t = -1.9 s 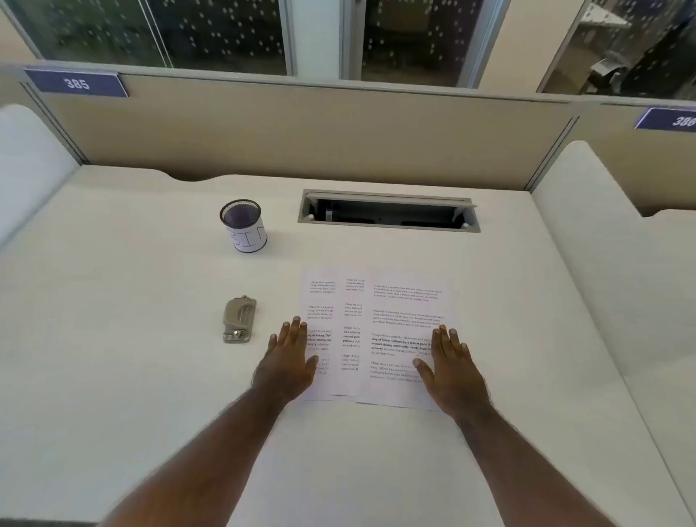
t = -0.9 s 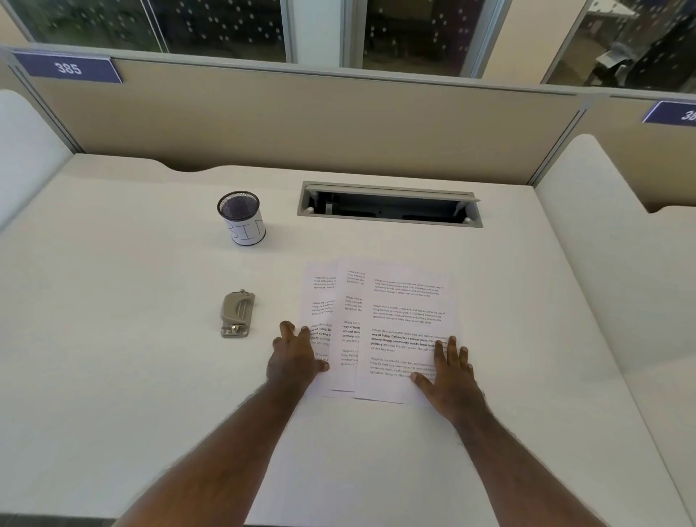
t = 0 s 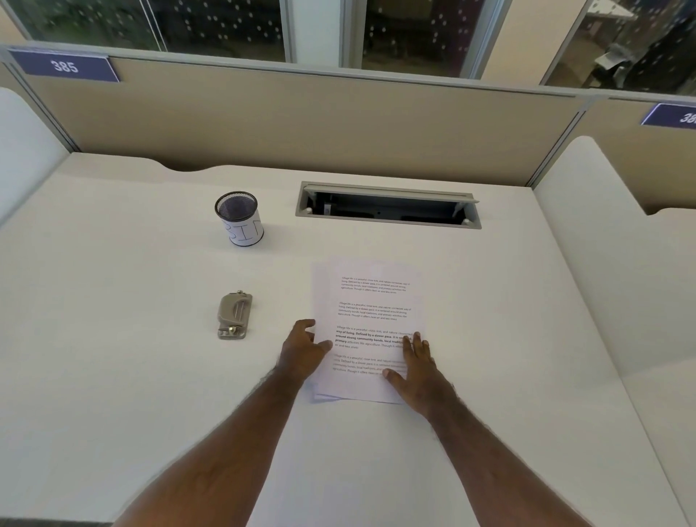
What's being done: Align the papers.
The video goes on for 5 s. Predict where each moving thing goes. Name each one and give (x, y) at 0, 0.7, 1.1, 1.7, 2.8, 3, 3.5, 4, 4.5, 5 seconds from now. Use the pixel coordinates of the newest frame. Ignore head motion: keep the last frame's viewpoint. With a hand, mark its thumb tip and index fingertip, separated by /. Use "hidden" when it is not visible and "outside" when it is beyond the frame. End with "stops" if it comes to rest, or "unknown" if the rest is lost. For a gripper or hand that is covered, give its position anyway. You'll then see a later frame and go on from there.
stack of printed papers: (365, 330) (375, 338) (362, 300) (381, 292) (370, 285) (374, 285) (371, 311) (363, 291) (384, 272) (377, 300)
left hand: (330, 342)/(314, 324) (330, 355)/(332, 336) (330, 295)/(329, 280) (350, 290)/(349, 277) (319, 284)/(320, 271) (297, 271)/(306, 265) (303, 300)/(302, 296) (306, 301)/(306, 290) (318, 296)/(322, 291) (328, 292)/(335, 286)
right hand: (386, 369)/(408, 336) (415, 345)/(410, 334) (410, 325)/(406, 310) (406, 305)/(408, 296) (419, 324)/(418, 307) (437, 315)/(433, 304) (428, 320)/(429, 318) (420, 317)/(433, 320) (420, 301)/(415, 288) (417, 310)/(413, 305)

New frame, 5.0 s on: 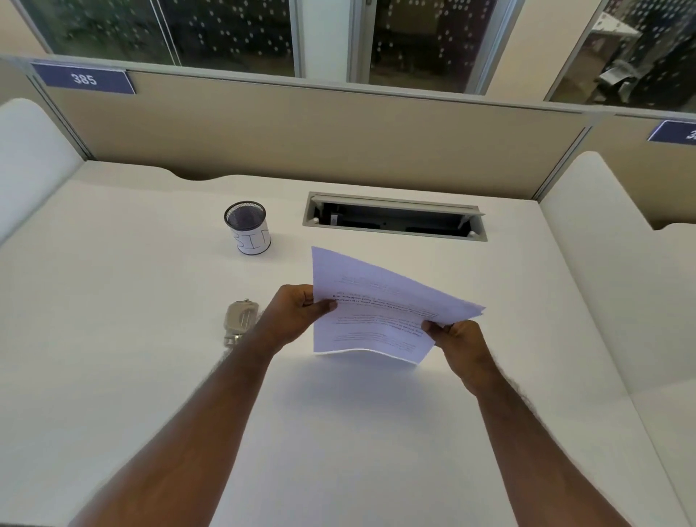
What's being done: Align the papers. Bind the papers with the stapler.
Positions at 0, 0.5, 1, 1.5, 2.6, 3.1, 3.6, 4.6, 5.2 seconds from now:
stack of printed papers: (383, 311) (356, 269) (378, 299) (362, 337) (369, 315) (364, 329) (360, 330) stops
metal hole punch: (240, 321) (240, 321) (240, 321) (240, 321) (240, 321) (241, 318) (272, 314) (304, 318) (307, 321)
left hand: (335, 302)/(342, 296) (320, 295)/(319, 291) (288, 291)/(295, 286) (299, 315)/(302, 310) (319, 360)/(319, 353) (233, 315)/(224, 315) (266, 314)/(263, 324) (304, 319)/(300, 323) (311, 322)/(303, 320)
right hand: (423, 322)/(419, 317) (416, 329)/(423, 336) (439, 330)/(433, 317) (430, 340)/(427, 333) (405, 337)/(399, 328) (398, 352)/(392, 344) stops

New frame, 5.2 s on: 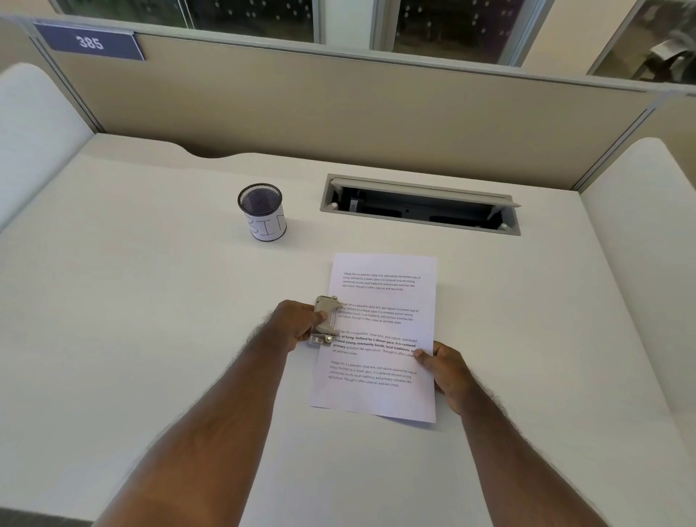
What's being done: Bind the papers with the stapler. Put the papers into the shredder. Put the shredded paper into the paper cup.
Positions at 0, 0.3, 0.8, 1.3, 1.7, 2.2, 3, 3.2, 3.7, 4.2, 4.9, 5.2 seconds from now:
stack of printed papers: (378, 332) (378, 332) (379, 334) (392, 337) (392, 337) (419, 299) (429, 317) (429, 319) (466, 292) (498, 302) (492, 303) (492, 303)
metal hole punch: (325, 321) (325, 320) (325, 319) (287, 311) (277, 315) stops
left hand: (328, 318)/(319, 315) (327, 319)/(323, 316) (329, 314)/(319, 309) (284, 306)/(277, 313) (269, 309)/(267, 314) (357, 288)/(362, 275) (362, 303)/(375, 304) (364, 299)/(376, 297) (415, 275)/(414, 272) (450, 285)/(456, 282) (441, 280)/(436, 265) (406, 279)/(408, 267)
right hand: (415, 354)/(411, 351) (415, 354)/(410, 351) (416, 356)/(411, 350) (427, 362)/(420, 352) (429, 363)/(421, 353) (460, 330)/(454, 317) (461, 333)/(463, 327) (462, 333)/(462, 327) (513, 314)/(507, 309) (541, 320)/(537, 321) (547, 319)/(557, 313) (522, 313)/(528, 304)

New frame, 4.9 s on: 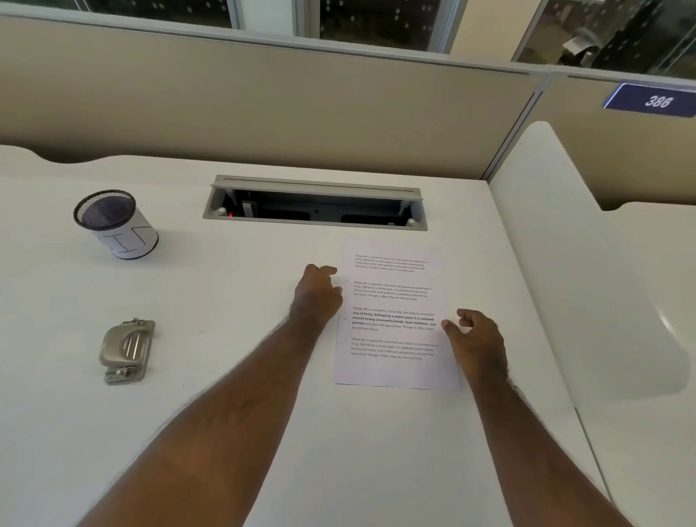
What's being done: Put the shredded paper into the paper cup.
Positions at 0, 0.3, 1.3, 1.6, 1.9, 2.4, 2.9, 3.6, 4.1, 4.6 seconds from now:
left hand: (336, 287)/(333, 271) (291, 291)/(295, 276) (186, 386)/(180, 380) (185, 379)/(182, 383) (179, 377)/(180, 385) (169, 428)/(170, 415) (175, 384)/(168, 386) (68, 237)/(76, 251) (78, 209)/(93, 209) (73, 207)/(94, 204)
right hand: (447, 321)/(459, 312) (418, 317)/(425, 307) (210, 354)/(209, 340) (209, 341)/(213, 328) (204, 331)/(206, 327) (212, 328)/(203, 331) (206, 325)/(207, 334) (145, 232)/(152, 247) (112, 203)/(112, 211) (111, 208)/(105, 212)

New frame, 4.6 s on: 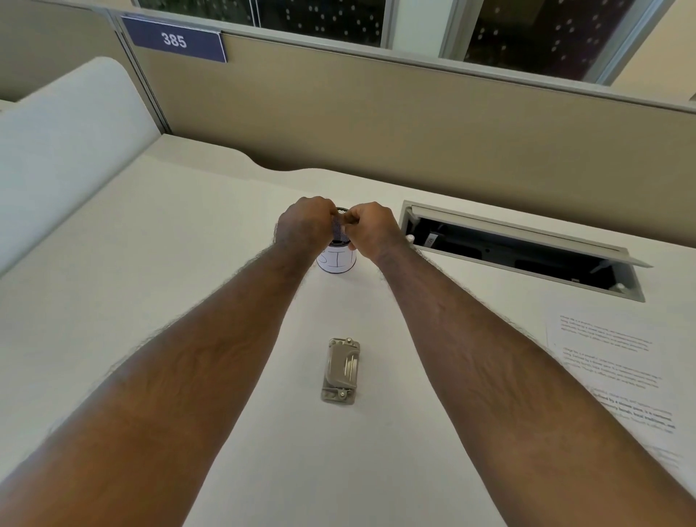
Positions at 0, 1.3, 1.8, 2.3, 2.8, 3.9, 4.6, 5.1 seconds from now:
left hand: (322, 223)/(331, 221) (304, 350)/(292, 320) stops
right hand: (352, 229)/(342, 231) (389, 420)/(391, 421) (403, 425)/(395, 424) (455, 398)/(453, 410) (420, 331)/(413, 339) (370, 229)/(366, 226) (395, 428)/(391, 426) (408, 428)/(402, 432)

